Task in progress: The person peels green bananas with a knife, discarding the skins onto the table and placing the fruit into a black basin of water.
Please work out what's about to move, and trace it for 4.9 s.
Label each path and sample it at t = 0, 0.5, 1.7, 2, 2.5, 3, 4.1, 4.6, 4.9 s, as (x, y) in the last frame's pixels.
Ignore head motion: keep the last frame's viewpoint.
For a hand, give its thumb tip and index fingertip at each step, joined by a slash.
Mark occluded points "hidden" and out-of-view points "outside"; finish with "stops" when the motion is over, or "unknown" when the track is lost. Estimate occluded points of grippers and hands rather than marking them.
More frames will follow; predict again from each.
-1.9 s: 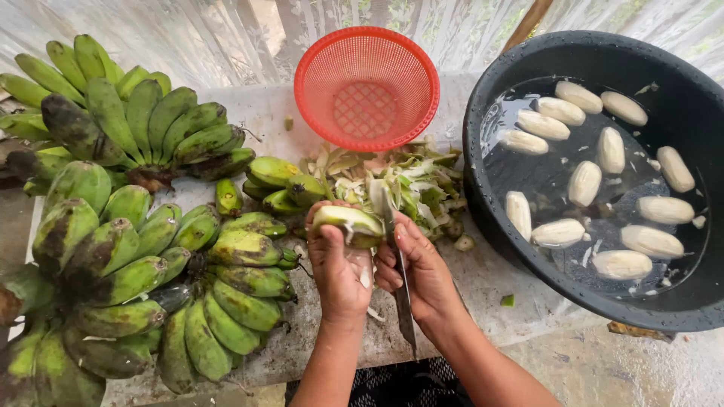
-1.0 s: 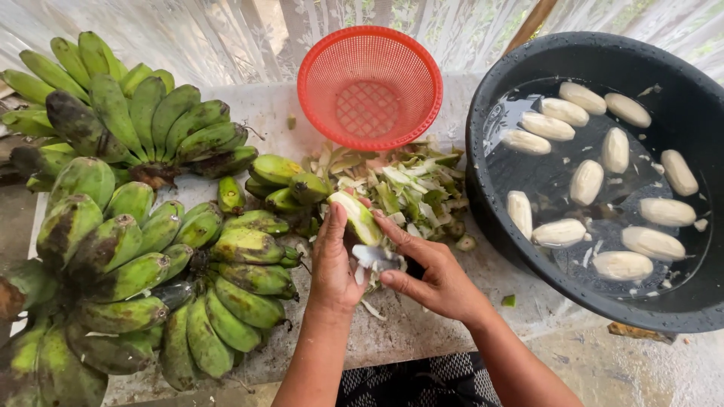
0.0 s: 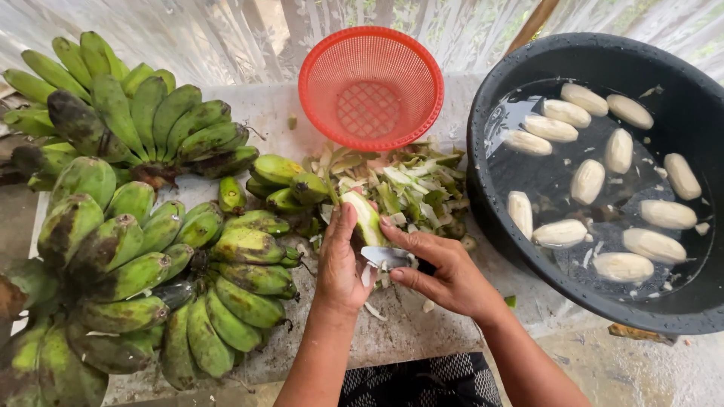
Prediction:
short green banana: (365, 222) (364, 222) (367, 221) (367, 223) (367, 229) (363, 228) (355, 208) (358, 210) (359, 212)
knife with dark grip: (419, 266) (435, 262) (420, 269) (425, 265) (404, 279) (407, 279) (445, 248) (415, 261) (421, 255)
left hand: (342, 209)/(360, 192) (339, 214)/(352, 186) (358, 225)/(354, 192) (366, 230)/(362, 201) (383, 237)/(361, 208) (357, 229)/(348, 197) (332, 206)/(340, 171) (337, 206)/(354, 185) (339, 208)/(355, 188)
right hand: (390, 277)/(382, 226) (416, 251)/(417, 243) (396, 261)/(390, 219) (400, 262)/(391, 218) (405, 248)/(393, 226) (412, 248)/(393, 225) (432, 199)/(430, 175) (385, 268)/(391, 217) (391, 261)/(392, 220)

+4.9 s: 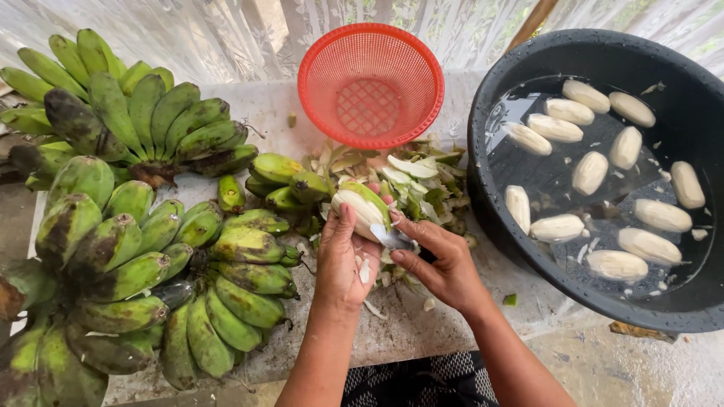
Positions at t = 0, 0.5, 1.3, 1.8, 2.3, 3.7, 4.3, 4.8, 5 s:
short green banana: (361, 210) (363, 209) (366, 218) (368, 218) (368, 214) (351, 204) (363, 213) (379, 218) (367, 215)
knife with dark grip: (423, 253) (417, 266) (419, 260) (414, 268) (424, 258) (409, 252) (424, 255) (418, 256) (429, 254)
left hand: (340, 206)/(357, 185) (348, 214)/(351, 177) (359, 227)/(359, 186) (360, 228)/(359, 188) (367, 230)/(361, 197) (339, 206)/(343, 185) (351, 221)/(351, 195) (380, 235)/(368, 202) (369, 226)/(358, 192)
right hand: (392, 259)/(393, 217) (401, 245)/(399, 219) (400, 248)/(393, 213) (417, 235)/(404, 219) (402, 255)/(403, 201) (383, 262)/(404, 192) (402, 248)/(389, 208) (415, 216)/(400, 199) (409, 221)/(412, 174)

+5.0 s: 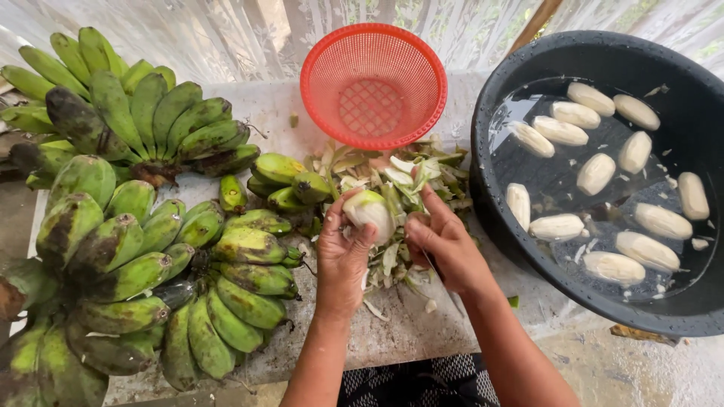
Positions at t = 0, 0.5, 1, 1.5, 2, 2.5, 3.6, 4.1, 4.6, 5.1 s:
short green banana: (369, 216) (379, 219) (380, 216) (358, 212) (355, 210) (360, 221) (356, 216) (368, 223) stops
knife with dark grip: (431, 256) (436, 262) (428, 263) (437, 256) (416, 248) (410, 256) (410, 254) (441, 260) (425, 256) (426, 261)
left hand: (371, 227)/(360, 193) (378, 231)/(367, 197) (386, 230)/(372, 194) (347, 220)/(342, 190) (346, 211)/(348, 186) (347, 218)/(344, 200) (332, 205)/(355, 199) (346, 215)/(365, 196) (363, 230)/(365, 188) (358, 233)/(361, 189)
right hand: (411, 222)/(414, 175) (410, 230)/(393, 200) (417, 224)/(404, 203) (441, 216)/(421, 203) (390, 257)/(395, 204) (387, 256)/(384, 212) (383, 265)/(383, 208) (420, 226)/(405, 199) (400, 258)/(392, 213) (400, 269)/(391, 218)

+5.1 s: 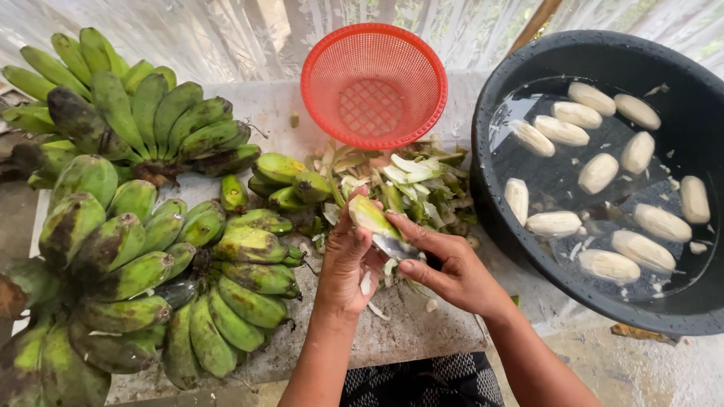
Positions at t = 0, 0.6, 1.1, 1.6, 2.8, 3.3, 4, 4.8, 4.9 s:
short green banana: (372, 220) (373, 221) (385, 223) (351, 211) (361, 215) (353, 212) (359, 216) (371, 221) (369, 220)
knife with dark grip: (428, 261) (424, 271) (430, 262) (428, 230) (408, 265) (440, 221) (418, 257) (431, 269) (420, 259)
left hand: (360, 233)/(363, 190) (386, 241)/(370, 196) (398, 243)/(382, 200) (328, 211)/(342, 186) (346, 225)/(339, 191) (334, 213)/(338, 182) (342, 217)/(351, 192) (362, 235)/(354, 189) (360, 235)/(350, 189)
right hand: (401, 269)/(393, 218) (402, 251)/(391, 224) (428, 224)/(415, 214) (407, 224)/(411, 188) (409, 225)/(392, 204) (419, 212)/(432, 171) (390, 265)/(386, 220) (412, 244)/(400, 202) (400, 265)/(394, 213)

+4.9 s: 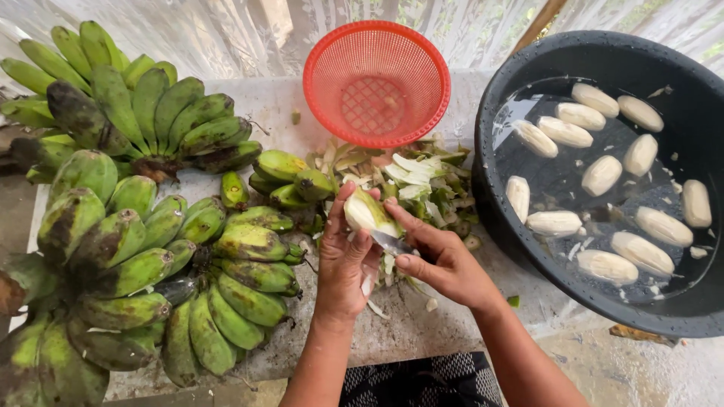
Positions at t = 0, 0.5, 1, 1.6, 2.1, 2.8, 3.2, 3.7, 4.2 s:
short green banana: (371, 218) (370, 223) (356, 224) (363, 216) (368, 221) (362, 218) (363, 221) (369, 233) (371, 239)
knife with dark grip: (422, 258) (410, 276) (449, 247) (420, 266) (424, 260) (417, 264) (413, 269) (425, 262) (430, 265)
left hand: (362, 233)/(352, 187) (373, 241)/(354, 198) (337, 227)/(343, 192) (343, 212)/(354, 184) (351, 217)/(358, 187) (342, 208)/(360, 190) (347, 212)/(361, 189) (355, 222)/(371, 199) (356, 227)/(375, 205)
right hand: (402, 263)/(396, 211) (397, 246)/(389, 215) (449, 203)/(440, 176) (392, 279)/(389, 218) (405, 260)/(395, 227) (392, 278)/(401, 203) (389, 282)/(376, 232) (398, 278)/(383, 219) (410, 251)/(392, 220)

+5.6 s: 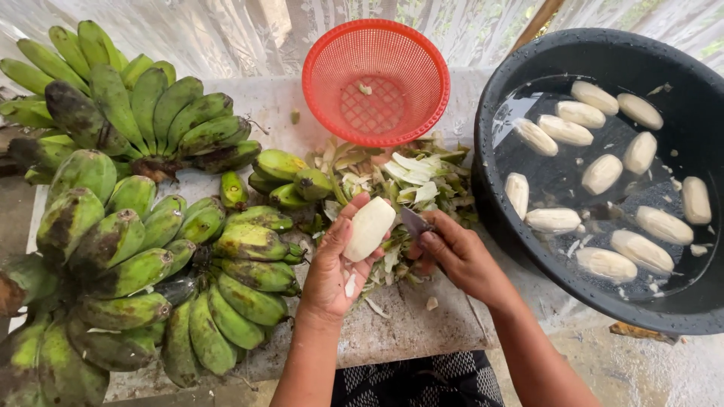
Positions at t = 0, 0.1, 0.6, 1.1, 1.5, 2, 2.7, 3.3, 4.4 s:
short green banana: (369, 230) (369, 232) (375, 229) (379, 223) (378, 228) (387, 225) (379, 226) (378, 235) (378, 239)
knife with dark grip: (439, 249) (438, 244) (432, 239) (437, 248) (432, 242) (421, 269) (419, 268) (443, 234) (437, 244)
left hand: (345, 220)/(367, 195) (347, 218)/(369, 199) (356, 216)/(373, 197) (346, 211)/(362, 183) (361, 221)/(365, 187) (375, 219)/(376, 185) (368, 221)/(371, 187) (364, 224)/(382, 196) (370, 223)/(382, 207)
right hand: (423, 235)/(412, 226) (419, 234)/(417, 235) (415, 232)/(419, 228) (414, 246)/(409, 241) (409, 238)/(412, 234) (387, 272)/(398, 265) (392, 271)/(398, 264) (422, 222)/(422, 228) (413, 238)/(425, 243)

